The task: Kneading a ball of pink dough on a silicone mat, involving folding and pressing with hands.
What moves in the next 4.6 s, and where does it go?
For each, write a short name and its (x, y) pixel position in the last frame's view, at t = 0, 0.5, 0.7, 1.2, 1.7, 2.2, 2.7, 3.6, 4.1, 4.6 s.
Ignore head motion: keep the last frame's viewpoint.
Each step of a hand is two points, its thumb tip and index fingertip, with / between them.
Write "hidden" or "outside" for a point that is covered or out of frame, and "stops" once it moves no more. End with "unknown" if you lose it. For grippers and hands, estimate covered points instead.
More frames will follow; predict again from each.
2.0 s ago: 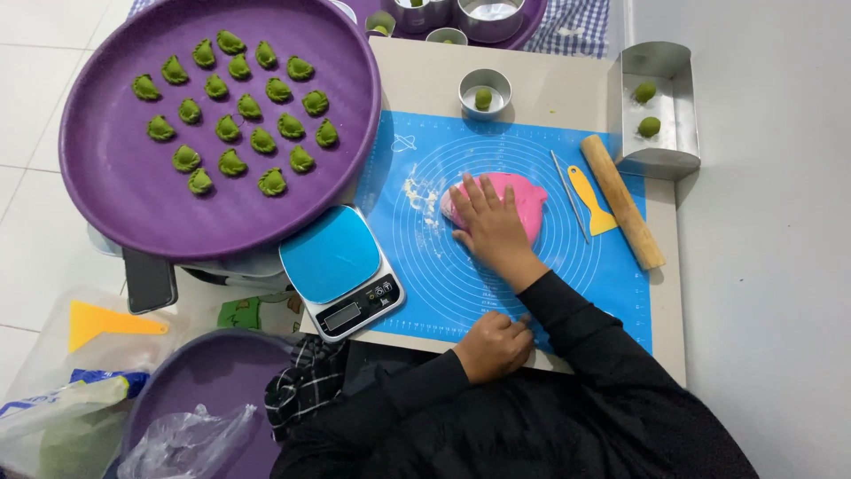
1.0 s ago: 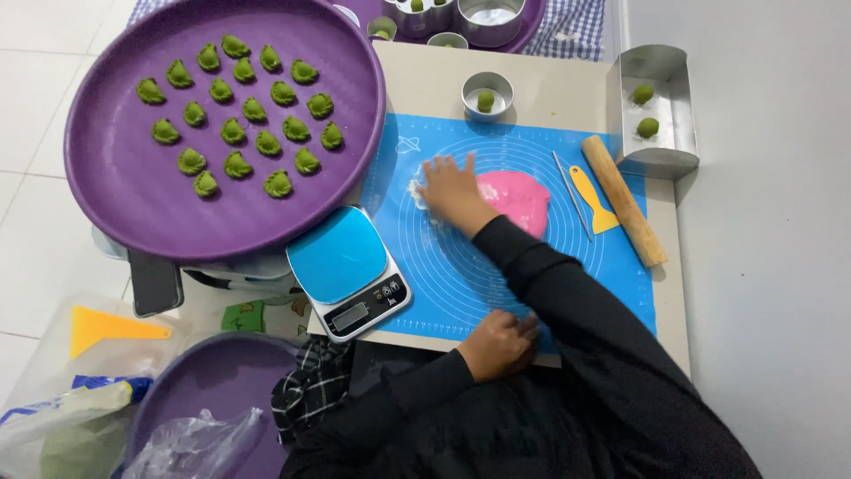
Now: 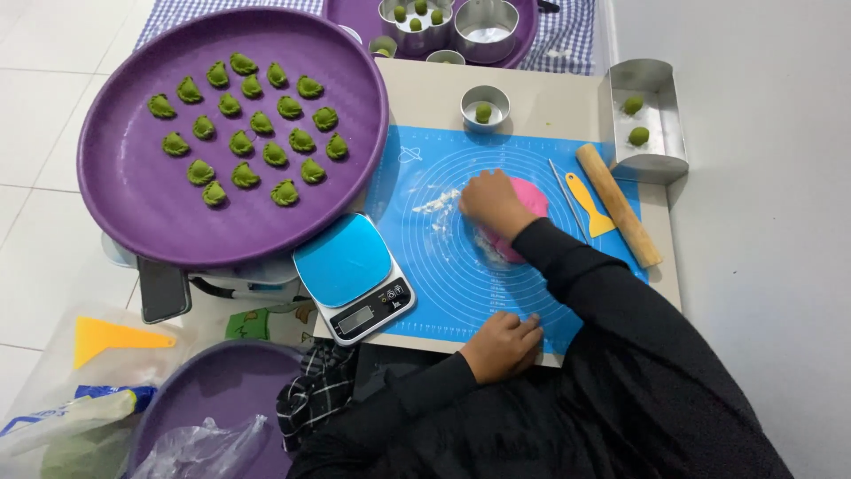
pink dough ball: (516, 217) (515, 219) (511, 214) (513, 224) (522, 217) (545, 229) (552, 231) (564, 215) (568, 212) (611, 151)
left hand: (538, 340)/(540, 329) (540, 337)/(540, 323) (538, 335)/(538, 323) (541, 339)/(546, 324) (537, 337)/(541, 323) (538, 340)/(538, 327) (477, 270)/(473, 237) (499, 275)/(492, 251) (498, 280)/(492, 258) (501, 284)/(496, 259)
right hand: (464, 198)/(473, 199) (495, 261)/(519, 196) (487, 243)/(503, 192) (455, 199)/(453, 181) (487, 239)/(489, 231) (545, 273)/(540, 257) (486, 278)/(485, 265) (551, 256)/(551, 229) (574, 225)/(580, 199) (629, 132)/(633, 113)

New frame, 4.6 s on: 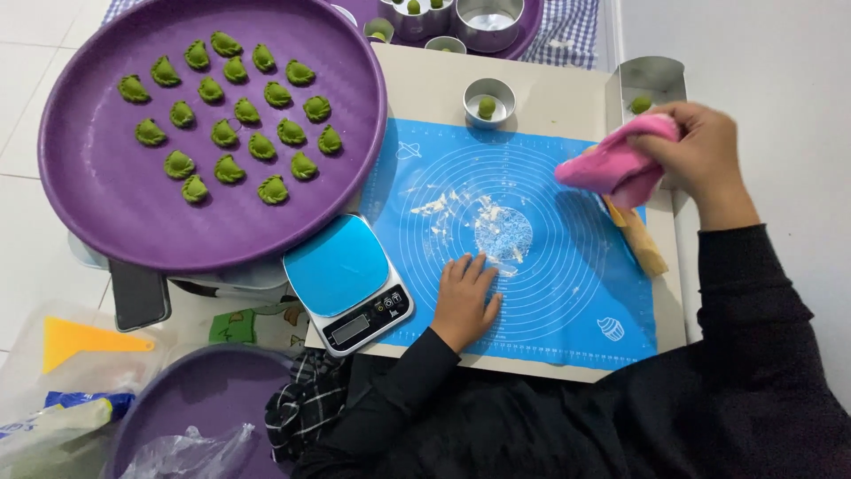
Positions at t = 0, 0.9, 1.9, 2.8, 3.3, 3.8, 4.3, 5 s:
pink dough ball: (620, 161) (498, 232) (514, 242) stops
thin metal stick: (590, 207) (590, 207) (590, 207) (568, 165) (556, 140) (567, 180) (618, 213) (627, 229)
left hand: (498, 294)/(494, 268) (491, 290)/(479, 252) (493, 293)/(485, 257) (494, 295)/(482, 255) (495, 295)/(480, 256) (484, 286)/(463, 259) stops
right hand: (639, 142)/(644, 121) (498, 205)/(488, 200) (524, 188)/(529, 185) (508, 162)/(510, 168) (605, 82)/(606, 72) (593, 165)/(607, 172) (628, 229)/(644, 242) (526, 271)/(530, 250)

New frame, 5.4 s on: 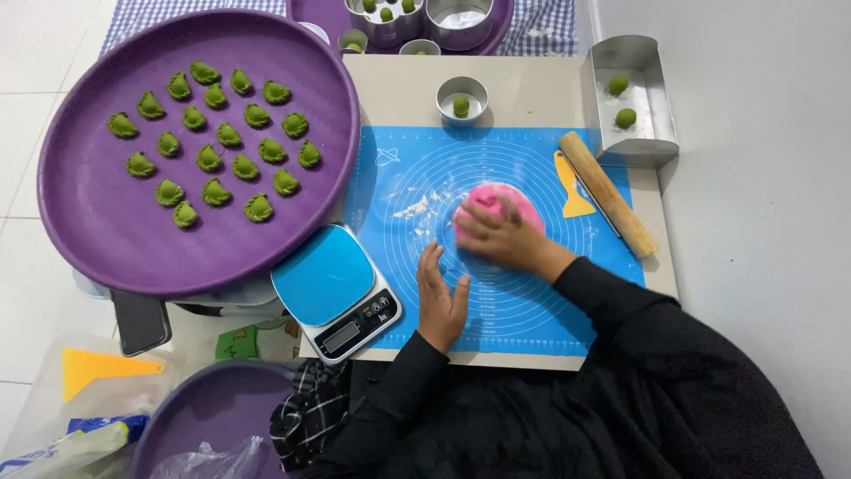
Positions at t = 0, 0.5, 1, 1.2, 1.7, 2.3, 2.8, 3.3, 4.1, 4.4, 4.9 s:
pink dough ball: (499, 217) (506, 178) (506, 178) (506, 178) (515, 171) (553, 151) (453, 209) (442, 211) (443, 209) (443, 208) (445, 217)
left hand: (463, 275)/(442, 245) (451, 277)/(428, 248) (454, 278)/(434, 247) (458, 277)/(439, 247) (462, 274)/(446, 246) (480, 277)/(473, 256) (482, 279)/(477, 261) (483, 282)/(483, 269) (491, 240)/(472, 185) (484, 222)/(467, 185) (520, 230)/(531, 203)
right hand: (464, 242)/(458, 238) (428, 219)/(419, 211) (426, 234)/(421, 195) (444, 250)/(443, 208) (451, 197)/(459, 156) (539, 128)/(555, 124) (459, 205)/(466, 186) (446, 205)/(443, 168) (497, 210)/(509, 180) (497, 210)/(509, 180) (542, 200)/(544, 176)

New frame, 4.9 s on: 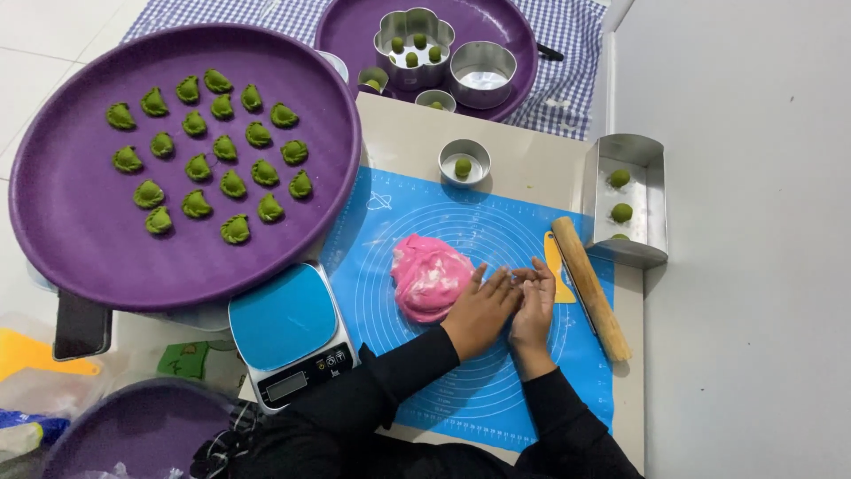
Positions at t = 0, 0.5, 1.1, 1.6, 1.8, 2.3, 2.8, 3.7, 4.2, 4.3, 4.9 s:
pink dough ball: (431, 278) (419, 274) (394, 264) (402, 265) (399, 265) (394, 262) (394, 245) (407, 255) (439, 268) (443, 269) (468, 284)
left hand: (503, 307)/(519, 283) (467, 297)/(483, 283) (405, 262)/(387, 220) (415, 269)/(390, 226) (421, 277)/(393, 223) (410, 313)/(405, 246) (398, 250)/(395, 214) (421, 224)/(383, 217) (452, 260)/(423, 226) (464, 264)/(427, 216) (461, 292)/(471, 252)
right hand: (530, 282)/(536, 259) (509, 280)/(510, 264) (506, 280)/(500, 270) (498, 281)/(489, 275) stops

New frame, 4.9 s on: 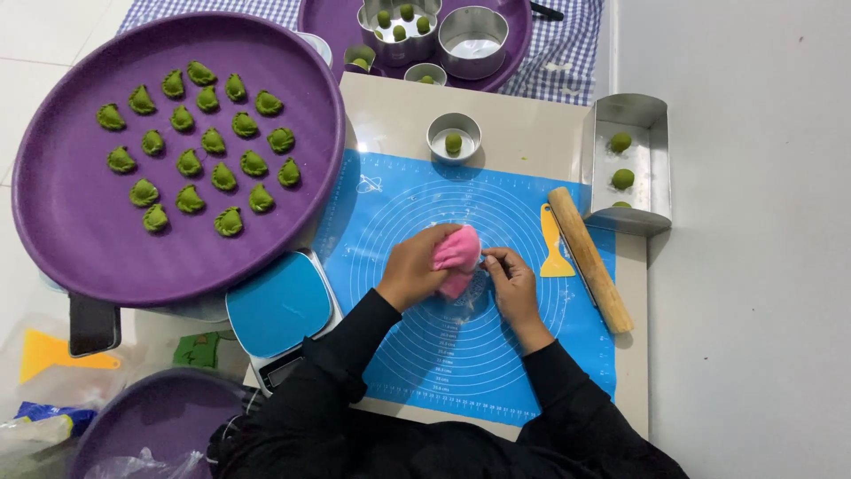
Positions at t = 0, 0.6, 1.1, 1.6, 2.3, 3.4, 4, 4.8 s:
pink dough ball: (456, 259) (440, 227) (448, 242) (443, 247) (440, 248) (440, 281) (409, 267) (427, 229)
left hand: (451, 269)/(458, 227) (449, 236)/(427, 208) (459, 224)/(462, 207) (480, 286)/(479, 246) (460, 210)/(439, 182) (454, 319)/(480, 264) (408, 268)/(400, 240) (441, 262)/(428, 223)

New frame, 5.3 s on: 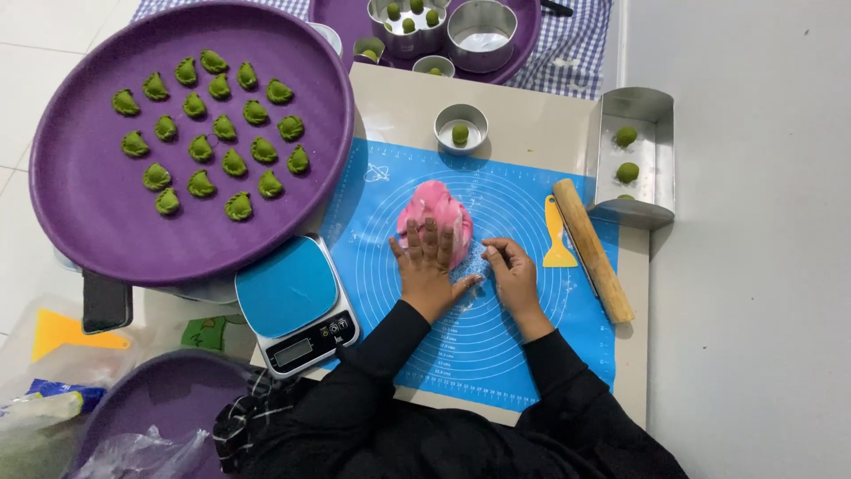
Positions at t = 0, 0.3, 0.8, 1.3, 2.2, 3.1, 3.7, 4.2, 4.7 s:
pink dough ball: (435, 224) (440, 227) (439, 241) (438, 265) (437, 247) (455, 293) (458, 263) (459, 256) (433, 243)
left hand: (477, 279)/(448, 225) (455, 216)/(418, 175) (446, 225)/(457, 209) (474, 317)/(475, 270) (478, 338)/(474, 286) (413, 277)/(453, 286) (471, 297)/(462, 273) (474, 298)/(440, 226) (453, 276)/(457, 261)
right hand: (489, 247)/(482, 243) (489, 245)/(481, 241) (486, 246)/(478, 242) (484, 249)/(477, 244) (430, 198)/(429, 188) (414, 365)/(424, 316) (505, 234)/(450, 234) (487, 207)/(459, 219) (427, 240)/(432, 218)

